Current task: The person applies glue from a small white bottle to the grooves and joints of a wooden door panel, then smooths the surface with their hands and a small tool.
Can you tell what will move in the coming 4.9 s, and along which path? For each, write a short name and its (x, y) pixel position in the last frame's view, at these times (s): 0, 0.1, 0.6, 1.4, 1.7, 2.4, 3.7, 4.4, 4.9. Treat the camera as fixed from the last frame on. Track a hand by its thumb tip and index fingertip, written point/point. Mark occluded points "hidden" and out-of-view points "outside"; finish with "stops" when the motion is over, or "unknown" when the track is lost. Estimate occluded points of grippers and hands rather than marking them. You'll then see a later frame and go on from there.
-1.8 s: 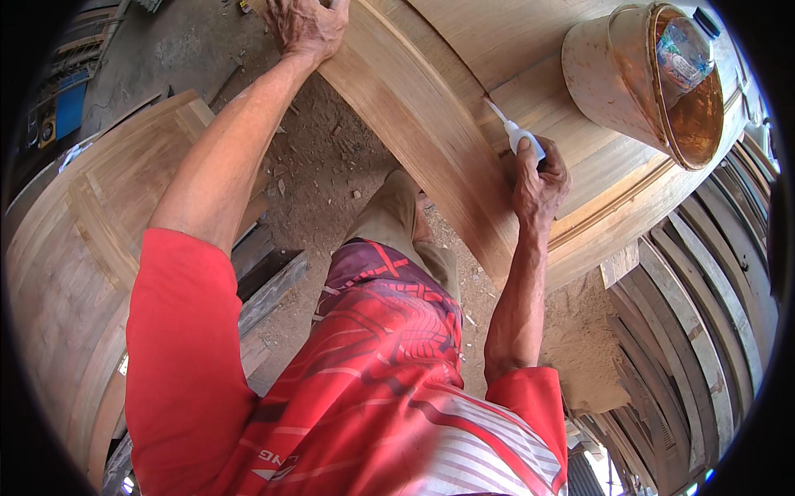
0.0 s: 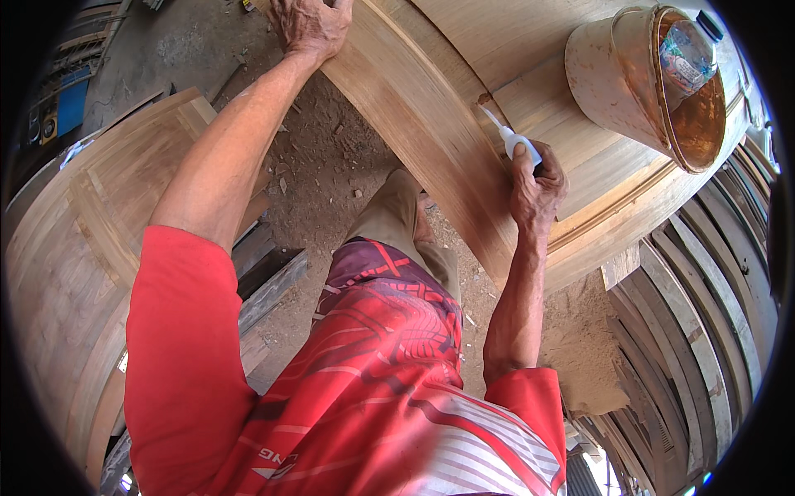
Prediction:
small white glue bottle: (519, 146) (519, 146) (516, 146) (514, 147) (515, 147) (505, 189) (501, 221) (535, 223) (573, 199)
right hand: (519, 144)/(519, 142) (518, 143)/(519, 142) (516, 144)/(518, 142) (514, 145)/(516, 142) (515, 145)/(518, 143) (495, 194)/(509, 177) (482, 215)/(495, 215) (515, 224)/(527, 223) (550, 201)/(559, 193)

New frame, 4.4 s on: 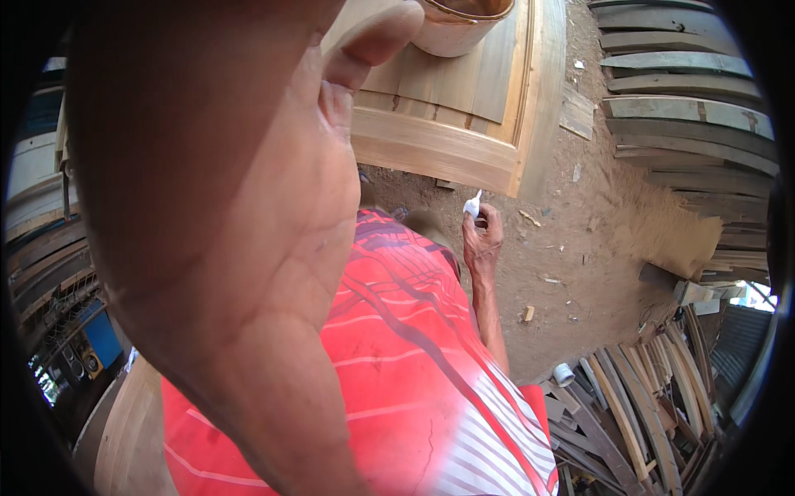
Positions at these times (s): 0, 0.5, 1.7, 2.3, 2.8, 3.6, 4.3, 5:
small white glue bottle: (472, 207) (481, 169) (384, 134) stops
left hand: (375, 402)/(294, 82) (423, 169)/(391, 141) (387, 142)/(380, 127) (394, 145)/(384, 130) (399, 146)/(367, 122) (393, 170)/(352, 127) (394, 171)/(349, 134) (500, 131)/(469, 95)
right hand: (469, 217)/(476, 209) (478, 181)/(480, 170) (497, 171)/(501, 155) (502, 176)/(509, 158) (620, 299)/(599, 218) (636, 295)/(616, 219) (620, 284)/(607, 212) (658, 290)/(636, 226)

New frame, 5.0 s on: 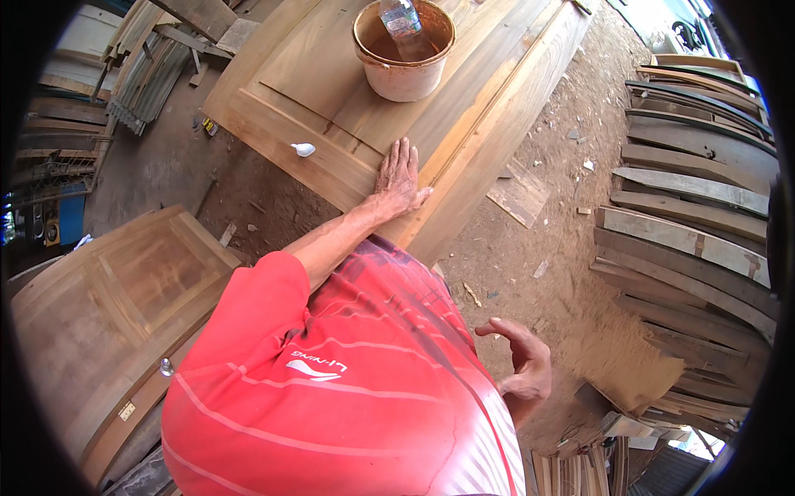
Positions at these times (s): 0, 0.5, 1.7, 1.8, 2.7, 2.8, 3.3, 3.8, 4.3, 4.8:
left hand: (429, 189)/(412, 148) (393, 92)/(372, 94) (293, 118)/(284, 102) (294, 117)/(284, 102) (280, 115)/(263, 106) (281, 111)/(263, 103) stops
right hand: (491, 398)/(495, 320) (459, 137)/(481, 125) (340, 67)/(339, 62) (340, 68)/(340, 63) (406, 112)/(405, 112) (417, 136)/(418, 136) (402, 153)/(400, 151) (405, 146)/(403, 143) (405, 147)/(403, 144) (412, 144)/(410, 142)

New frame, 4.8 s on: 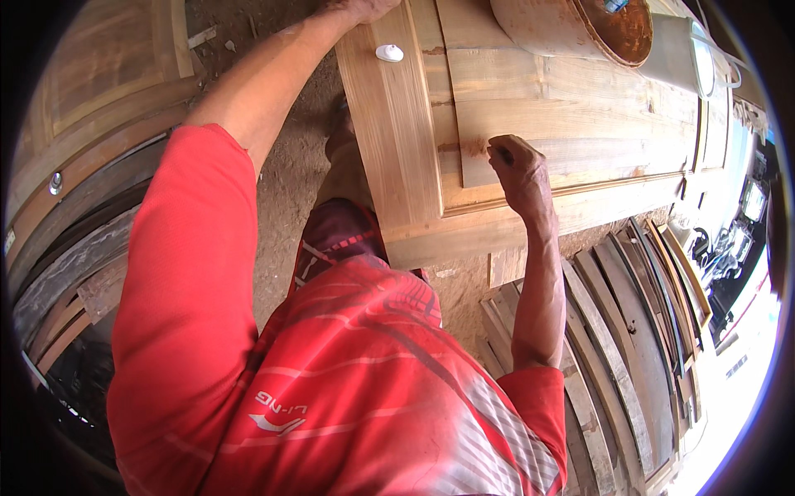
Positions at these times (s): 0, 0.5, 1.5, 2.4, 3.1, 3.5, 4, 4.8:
right hand: (494, 151)/(493, 146) (490, 114)/(490, 112) (474, 117)/(471, 113) (476, 110)/(478, 107) (481, 106)/(479, 100) (480, 67)/(476, 65) outside outside

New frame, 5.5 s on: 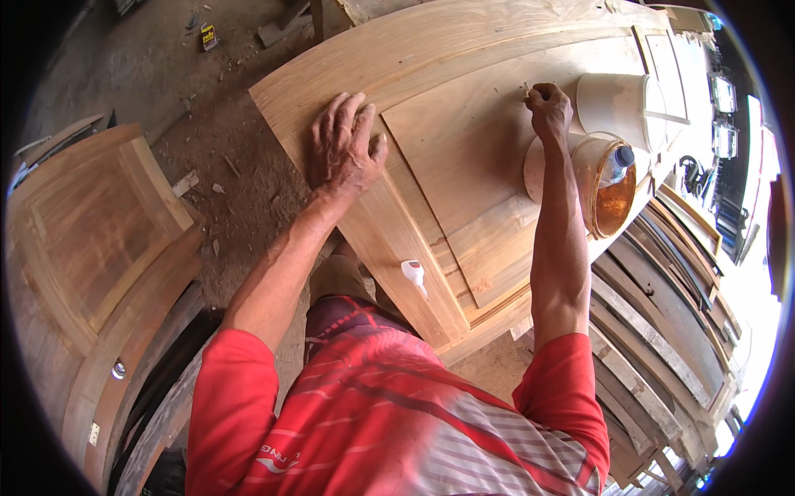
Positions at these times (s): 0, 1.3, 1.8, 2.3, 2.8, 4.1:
right hand: (534, 90)/(532, 89) (527, 88)/(527, 87) (519, 91)/(518, 90) (503, 94)/(505, 92) (554, 88)/(557, 82) (566, 88)/(569, 85)

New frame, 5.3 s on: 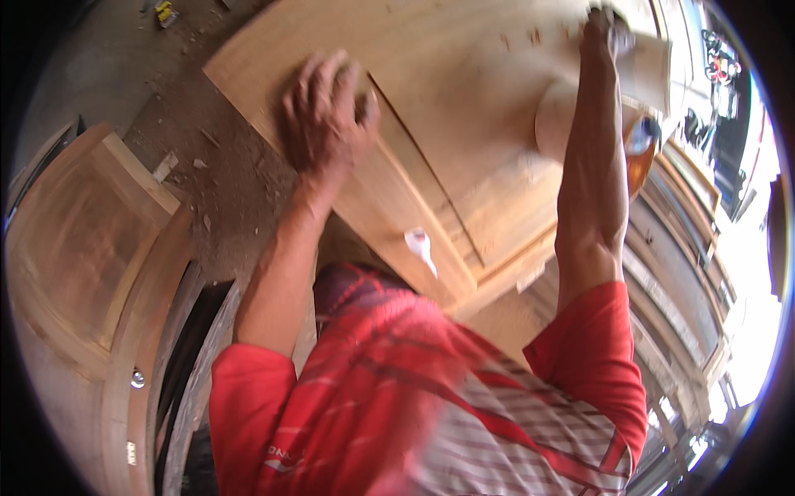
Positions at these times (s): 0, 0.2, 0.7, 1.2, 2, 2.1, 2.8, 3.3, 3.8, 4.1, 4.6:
left hand: (367, 93)/(356, 63) (361, 85)/(353, 60) (330, 120)/(314, 98) (312, 151)/(263, 132) (312, 148)/(263, 130) (308, 150)/(260, 131) (285, 140)/(243, 135) (291, 133)/(251, 122) (287, 136)/(248, 126) (284, 133)/(243, 124) (297, 136)/(255, 126)
right hand: (595, 16)/(593, 23) (540, 16)/(554, 29) (492, 258)/(506, 236) (459, 270)/(480, 240) (465, 256)/(476, 232) (465, 254)/(474, 230) (467, 254)/(479, 230) (465, 254)/(488, 223) (464, 255)/(484, 225) (462, 251)/(482, 221) (469, 249)/(492, 219)

